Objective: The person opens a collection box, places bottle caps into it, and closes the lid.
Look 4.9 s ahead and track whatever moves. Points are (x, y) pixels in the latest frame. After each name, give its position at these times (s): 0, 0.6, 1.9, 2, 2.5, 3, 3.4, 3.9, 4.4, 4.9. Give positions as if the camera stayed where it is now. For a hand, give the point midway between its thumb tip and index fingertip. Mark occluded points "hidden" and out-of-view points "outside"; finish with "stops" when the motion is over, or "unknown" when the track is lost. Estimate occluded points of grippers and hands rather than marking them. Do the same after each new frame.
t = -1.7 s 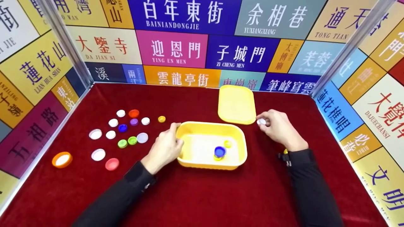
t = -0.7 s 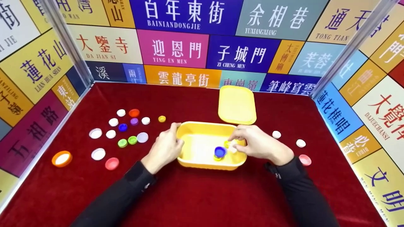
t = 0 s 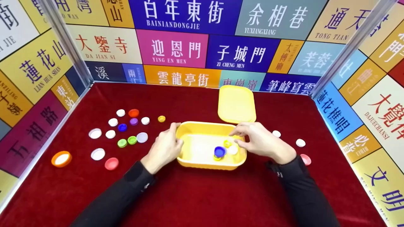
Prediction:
white bottle cap: (276, 134) hidden (275, 136) (275, 136) (272, 134) (261, 132) (248, 134) (236, 144) stops
right hand: (236, 136) (258, 122) (275, 135) (275, 134) (273, 131) (261, 130) (248, 132) (237, 142) (235, 147) (238, 144)

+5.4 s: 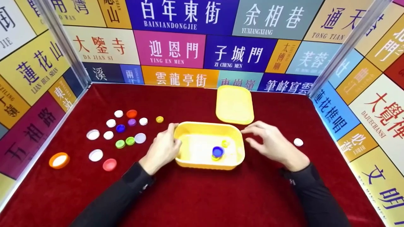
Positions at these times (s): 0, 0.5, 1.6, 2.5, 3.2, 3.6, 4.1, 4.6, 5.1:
white bottle cap: (299, 142) hidden (295, 141) (282, 133) (249, 136) (233, 148) (229, 155) stops
right hand: (248, 133) (276, 127) (295, 138) (280, 130) (247, 134) (232, 146) (231, 147) (233, 145) (241, 139)

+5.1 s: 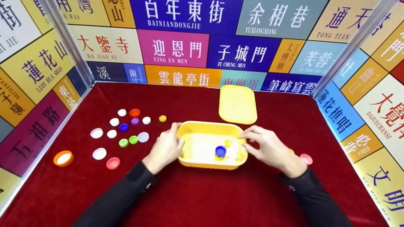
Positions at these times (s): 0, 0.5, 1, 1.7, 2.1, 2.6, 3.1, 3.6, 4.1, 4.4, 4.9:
pink bottle cap: (306, 159) (306, 159) (306, 159) (304, 157) (301, 152) (283, 145) (246, 140) (212, 147) (207, 155) stops
right hand: (244, 139) (273, 135) (298, 151) (301, 153) (298, 148) (280, 141) (242, 137) (211, 145) (208, 148) (210, 145) (214, 141)

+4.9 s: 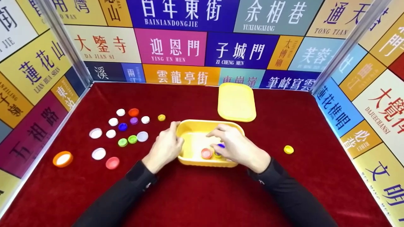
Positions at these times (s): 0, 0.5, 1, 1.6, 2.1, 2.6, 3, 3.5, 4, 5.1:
yellow bottle cap: (288, 149) (288, 149) (288, 149) (288, 149) (288, 149) (287, 150) (282, 149) (269, 141) (238, 132) (221, 138)
right hand: (213, 139) (228, 136) (254, 131) (279, 138) (284, 148) (285, 148) (282, 146) (270, 138) (239, 129) (230, 133)

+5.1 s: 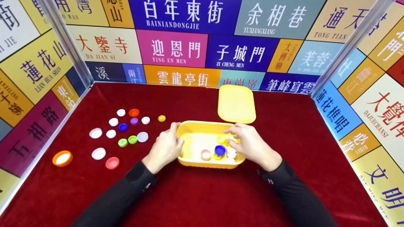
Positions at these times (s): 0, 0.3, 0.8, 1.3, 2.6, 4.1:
small yellow bottle cap: (162, 119) (162, 119) (162, 119) (162, 119) hidden (185, 131)
left hand: (186, 128) (185, 128) (185, 128) (185, 128) (172, 113) (193, 129)
right hand: (230, 135) (236, 128) (245, 127) (240, 136) stops

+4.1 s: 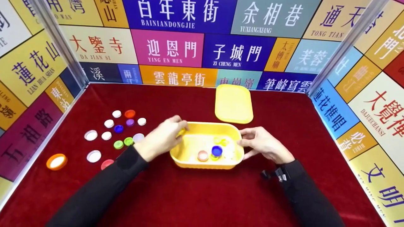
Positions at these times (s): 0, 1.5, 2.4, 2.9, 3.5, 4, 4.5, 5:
small yellow bottle cap: (181, 132) (186, 147) stops
purple bottle cap: (130, 122) (130, 122) (130, 122) (132, 122) (158, 121) (182, 132) (186, 140) (185, 139)
left hand: (189, 130) (177, 116) (140, 120) (140, 119) (166, 119) (189, 132) (194, 136) (192, 131)

